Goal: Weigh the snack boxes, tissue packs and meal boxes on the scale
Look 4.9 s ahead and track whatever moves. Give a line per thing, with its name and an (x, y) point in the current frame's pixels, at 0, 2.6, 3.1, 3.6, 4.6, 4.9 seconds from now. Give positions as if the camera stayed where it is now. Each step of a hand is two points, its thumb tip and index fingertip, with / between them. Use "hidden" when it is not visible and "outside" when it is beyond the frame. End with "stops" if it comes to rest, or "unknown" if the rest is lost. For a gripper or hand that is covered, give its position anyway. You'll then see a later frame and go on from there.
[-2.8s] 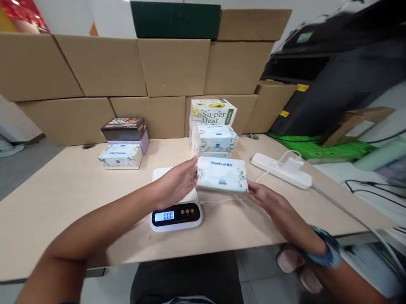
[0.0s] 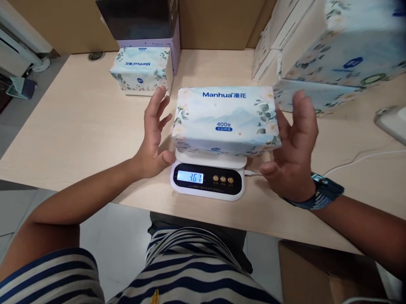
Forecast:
Manhua floral tissue pack: (226, 120) hidden hidden (178, 83) (123, 41) (123, 41)

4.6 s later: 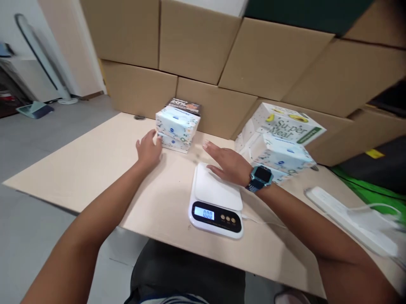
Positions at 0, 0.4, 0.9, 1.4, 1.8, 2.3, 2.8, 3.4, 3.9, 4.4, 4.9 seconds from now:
Manhua floral tissue pack: (283, 153) (283, 153) (283, 153) (283, 153) (283, 153) (283, 153) (283, 153) (283, 153) (283, 153) (296, 141) (224, 171)
left hand: (161, 137)/(159, 131) (169, 137)/(148, 122) (173, 135)/(150, 118) (172, 134)/(153, 122) (170, 131)/(159, 127) (174, 133)/(163, 128) (173, 134)/(164, 131) (169, 135)/(164, 131) (167, 129)/(153, 118) (311, 145)/(284, 137) (219, 185)/(215, 160)
right hand: (209, 165)/(199, 146) (272, 197)/(283, 178) (274, 204)/(336, 185) (272, 207)/(339, 182) (277, 211)/(343, 184) (268, 205)/(300, 188) (186, 142)/(195, 122) (184, 138)/(190, 137) (259, 171)/(265, 153) (343, 161)/(335, 136) (264, 197)/(246, 178)

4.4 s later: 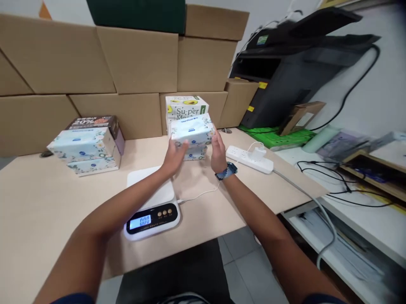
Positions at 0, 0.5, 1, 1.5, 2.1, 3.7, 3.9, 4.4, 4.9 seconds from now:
Manhua floral tissue pack: (192, 131) (152, 180) (157, 179) (160, 177) (158, 178) (98, 185) (107, 181) (88, 181) (88, 181)
Manhua floral tissue pack: (194, 153) (194, 153) (194, 153) (194, 153) (194, 153) (194, 153) (194, 153) (194, 153) (193, 145)
left hand: (189, 135)/(184, 131) (130, 204)/(134, 176) (130, 213)/(132, 177) (107, 198)/(125, 176) (106, 194)/(124, 177) (82, 184)/(74, 176) (87, 183)/(76, 172) (137, 189)/(127, 165) (186, 121)/(196, 133)
right hand: (214, 136)/(211, 119) (183, 188)/(172, 176) unknown

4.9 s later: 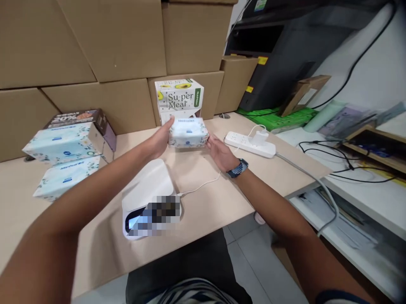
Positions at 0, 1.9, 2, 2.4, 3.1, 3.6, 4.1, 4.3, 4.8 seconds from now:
Manhua floral tissue pack: (188, 133) (149, 171) (149, 171) (141, 175) (72, 171) (54, 165) stops
avocado Su-per Meal box: (180, 95) (180, 95) (180, 95) (180, 95) (180, 95) (180, 95) (158, 71) (150, 167) (149, 173)
left hand: (178, 105)/(191, 120) (118, 204)/(117, 178) (120, 204)/(119, 178) (135, 213)/(123, 178) (81, 181)/(30, 174) (144, 109)/(125, 102) (111, 77)/(135, 73) (97, 198)/(120, 167) (84, 186)/(116, 177)
right hand: (209, 133)/(199, 129) (203, 160)/(199, 149) (208, 156)/(201, 152) (164, 185)/(159, 162) (98, 198)/(107, 153) (195, 73)/(197, 81) (206, 81)/(186, 69) (188, 178)/(179, 139) (191, 166)/(187, 147)

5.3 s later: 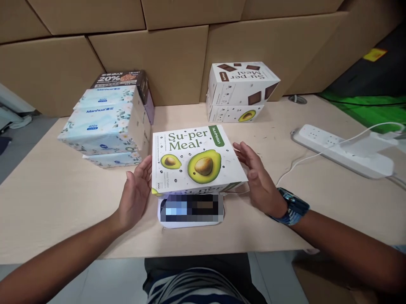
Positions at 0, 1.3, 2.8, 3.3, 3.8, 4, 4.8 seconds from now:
avocado Su-per Meal box: (197, 160) (122, 214) (97, 186) stops
chocolate Su-per Meal box: (243, 83) (243, 83) (243, 79) (236, 89) (219, 115) (198, 166) (194, 163)
left hand: (130, 164)/(156, 155) (2, 275)/(68, 205) (230, 66)/(222, 74) unknown
right hand: (249, 175)/(239, 142) (158, 257)/(159, 169) unknown

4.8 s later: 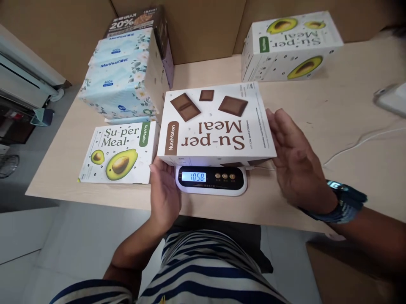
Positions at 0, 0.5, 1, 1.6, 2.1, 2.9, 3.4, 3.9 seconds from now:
chocolate Su-per Meal box: (216, 124) (231, 124) (230, 128) (232, 130) (234, 131) (232, 133) (228, 131) (228, 132)
left hand: (144, 158)/(174, 137) (160, 159)/(178, 139) (158, 167)/(182, 146) (160, 168)/(182, 147) (162, 168)/(183, 151) (165, 169)/(181, 148) (168, 168)/(182, 150) (179, 170)/(184, 153)
right hand: (289, 152)/(278, 112) (269, 169)/(267, 110) (269, 163)/(267, 115) (276, 161)/(263, 116) (280, 159)/(254, 121) (279, 167)/(246, 130) unknown

